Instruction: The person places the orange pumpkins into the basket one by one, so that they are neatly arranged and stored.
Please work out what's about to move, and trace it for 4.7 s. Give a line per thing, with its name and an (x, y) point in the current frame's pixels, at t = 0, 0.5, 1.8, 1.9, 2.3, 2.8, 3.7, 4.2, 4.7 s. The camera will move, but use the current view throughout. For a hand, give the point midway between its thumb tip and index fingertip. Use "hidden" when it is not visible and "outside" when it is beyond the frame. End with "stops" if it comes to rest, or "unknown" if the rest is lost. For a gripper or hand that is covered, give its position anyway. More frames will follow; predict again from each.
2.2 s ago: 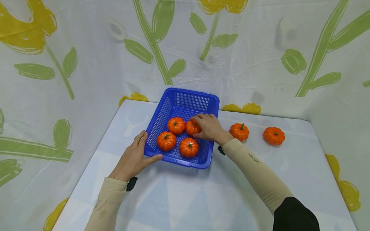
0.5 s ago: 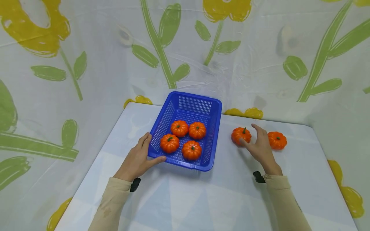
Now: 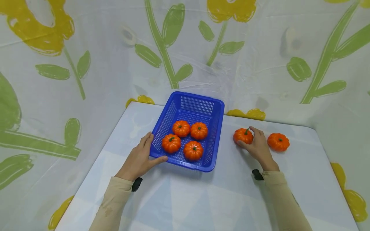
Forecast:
small orange pumpkin: (243, 137) (242, 137) (239, 124) (238, 123) (233, 112) (221, 104) (200, 105) (192, 105) (190, 110)
right hand: (244, 135) (243, 136) (239, 123) (238, 121) (232, 111) (220, 102) (197, 103) (190, 103) (187, 108)

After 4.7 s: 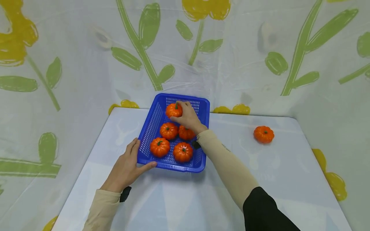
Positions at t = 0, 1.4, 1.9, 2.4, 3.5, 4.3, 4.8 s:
right hand: (172, 109) (174, 114) (174, 112) (184, 100) (258, 115) (261, 129) (262, 126)

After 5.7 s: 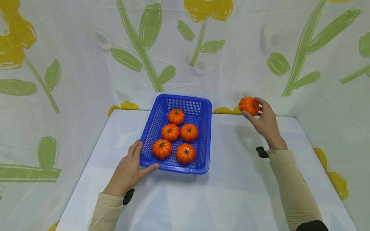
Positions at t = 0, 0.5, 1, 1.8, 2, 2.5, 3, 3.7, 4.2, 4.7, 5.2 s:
small orange pumpkin: (249, 107) (232, 99) (215, 98) (194, 113) (194, 113) (193, 116) (192, 118) (194, 119) stops
right hand: (249, 105) (231, 96) (213, 97) (190, 112) (190, 113) (189, 115) (189, 118) (191, 113) (215, 117) (242, 126) (255, 133)

